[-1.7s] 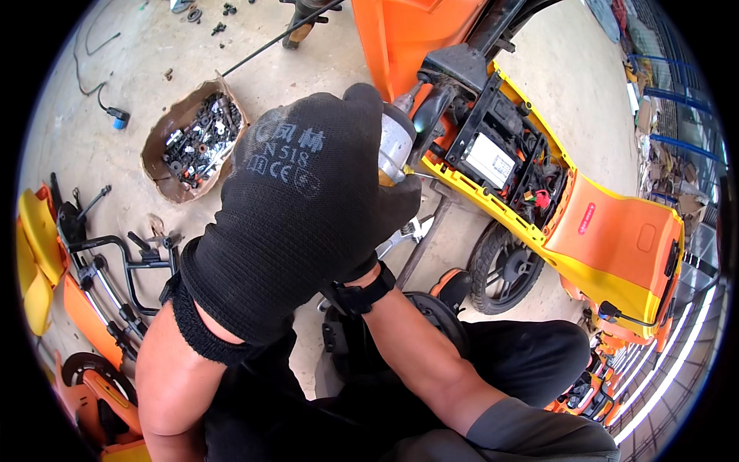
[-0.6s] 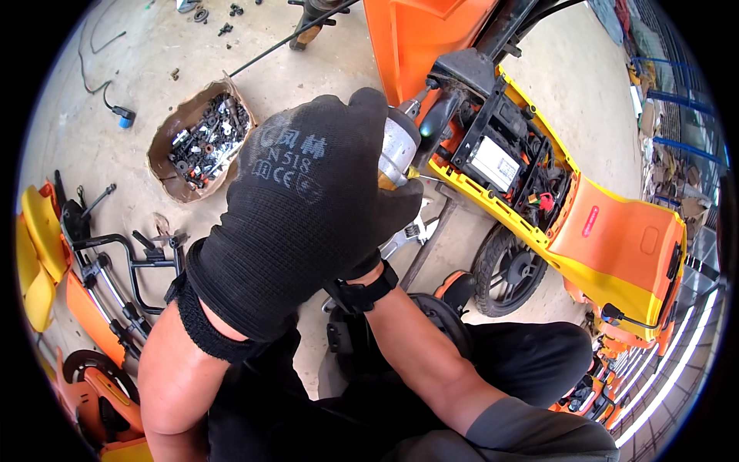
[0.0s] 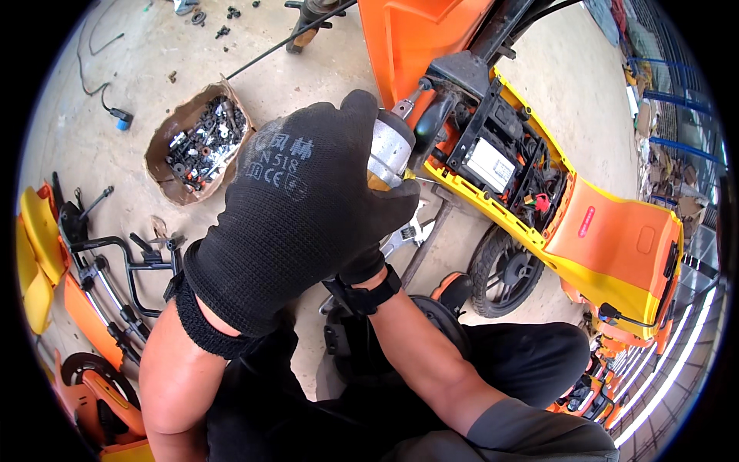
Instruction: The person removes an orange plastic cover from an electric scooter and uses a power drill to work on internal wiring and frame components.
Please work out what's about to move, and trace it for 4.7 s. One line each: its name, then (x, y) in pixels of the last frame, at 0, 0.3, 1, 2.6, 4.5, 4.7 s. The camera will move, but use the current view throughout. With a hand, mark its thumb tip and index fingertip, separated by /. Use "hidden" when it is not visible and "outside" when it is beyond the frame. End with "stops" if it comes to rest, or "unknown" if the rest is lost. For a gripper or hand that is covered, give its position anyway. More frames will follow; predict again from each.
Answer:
yellow DeWalt impact wrench: (387, 154) (390, 156) (333, 251) (433, 251) (471, 221) (468, 229)
left hand: (389, 193)/(372, 122) (391, 194)/(375, 124) (331, 223)/(320, 202) (326, 225)/(321, 207) (386, 275)/(381, 235) (394, 284)/(403, 246)

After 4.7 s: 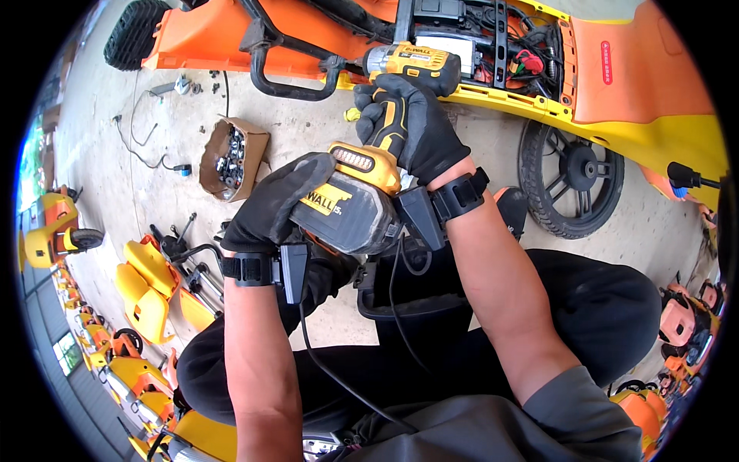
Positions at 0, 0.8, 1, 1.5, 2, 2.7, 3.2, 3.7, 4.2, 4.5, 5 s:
yellow DeWalt impact wrench: (390, 121) (393, 122) (393, 122) (416, 118) (420, 117) (416, 119) (388, 119) (388, 121) (367, 135) (313, 186) (323, 144)
left hand: (320, 195)/(326, 162) (330, 210)/(341, 155) (328, 213)/(342, 159) (381, 161)/(393, 160) (396, 162)/(401, 155) (385, 160)/(395, 159) (321, 193)/(340, 157) (319, 179)/(338, 152) (307, 154)/(324, 137) (272, 170)/(292, 157) (305, 143)/(312, 132)
right hand: (387, 77)/(369, 87) (391, 82)/(370, 88) (392, 80)/(372, 87) (397, 95)/(378, 100) (407, 101)/(387, 101) (398, 99)/(378, 101) (394, 75)/(367, 83) (388, 78)/(363, 85) (345, 157)/(345, 124) (329, 200)/(325, 164) (334, 167)/(342, 134)

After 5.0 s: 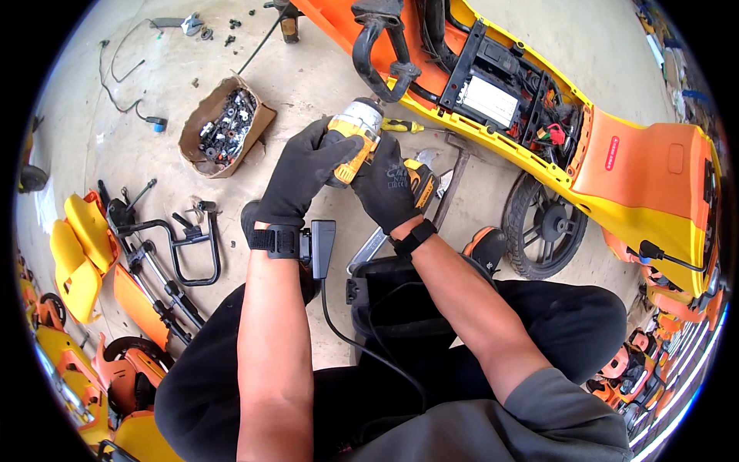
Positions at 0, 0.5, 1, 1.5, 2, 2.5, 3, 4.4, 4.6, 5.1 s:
yellow DeWalt impact wrench: (358, 144) (356, 127) (351, 123) (356, 125) (363, 135) (359, 126) (357, 126) (354, 180) (353, 188) (407, 207)
left hand: (356, 139)/(354, 128) (345, 125)/(345, 113) (344, 122)/(344, 108) (339, 122)/(348, 117) (351, 160)/(348, 134) (349, 126)/(352, 117) (347, 127)/(349, 116) (299, 143)/(317, 153) (303, 156)/(315, 171) (325, 185)/(324, 185)
right hand: (353, 172)/(374, 140) (345, 160)/(372, 128) (342, 159)/(371, 126) (360, 165)/(382, 132) (381, 166)/(395, 135) (363, 163)/(379, 137) (358, 161)/(376, 136) (359, 198)/(366, 165) (364, 203)/(368, 172) (409, 213)/(405, 191)

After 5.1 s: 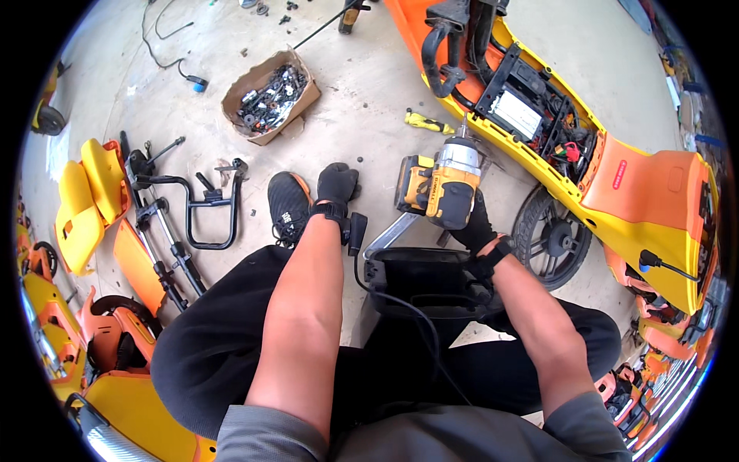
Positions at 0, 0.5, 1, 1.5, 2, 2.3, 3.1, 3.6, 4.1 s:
yellow DeWalt impact wrench: (445, 187) (438, 202) (486, 194) (483, 206) (436, 182) (383, 162) (376, 159) (397, 150) (397, 150)
black U-shaped metal guard bar: (432, 72) (432, 72) (432, 72) (432, 72) (432, 72) (432, 72) (436, 77) (428, 80) (424, 86)
left hand: (353, 171)/(352, 171) (358, 162)/(354, 153) (395, 161)/(390, 158) (394, 129)/(389, 124) (364, 102)/(367, 97) (350, 94)/(361, 89) (435, 56)/(424, 62) (437, 55)/(431, 67) (434, 63)/(423, 70)
right hand: (436, 203)/(434, 183) (442, 186)/(422, 180) (493, 193)/(469, 192) (485, 204)/(464, 201) (430, 204)/(422, 178) (383, 179)/(380, 156) (384, 180)/(382, 152) (450, 88)/(427, 93) (441, 89)/(424, 87)

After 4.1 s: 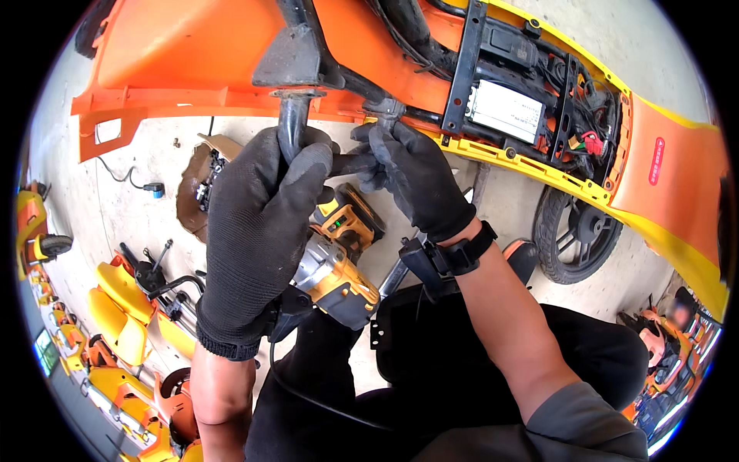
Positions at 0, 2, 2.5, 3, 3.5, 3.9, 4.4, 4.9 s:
black U-shaped metal guard bar: (341, 164) (345, 154) (344, 158) (328, 170) (321, 169) (324, 168) (336, 167) (337, 169)
left hand: (321, 157)/(320, 157) (303, 124)/(343, 120) (301, 131)/(322, 121) (285, 112)/(303, 120) (279, 131)/(296, 128) (281, 119)/(288, 96) (283, 112)/(287, 80) (296, 106)/(300, 88)
right hand: (379, 133)/(358, 136) (371, 133)/(366, 138) (373, 132)/(362, 139) (381, 138)/(361, 151) (382, 135)/(353, 152) (381, 136)/(352, 152) (384, 145)/(336, 168) (376, 145)/(344, 159)

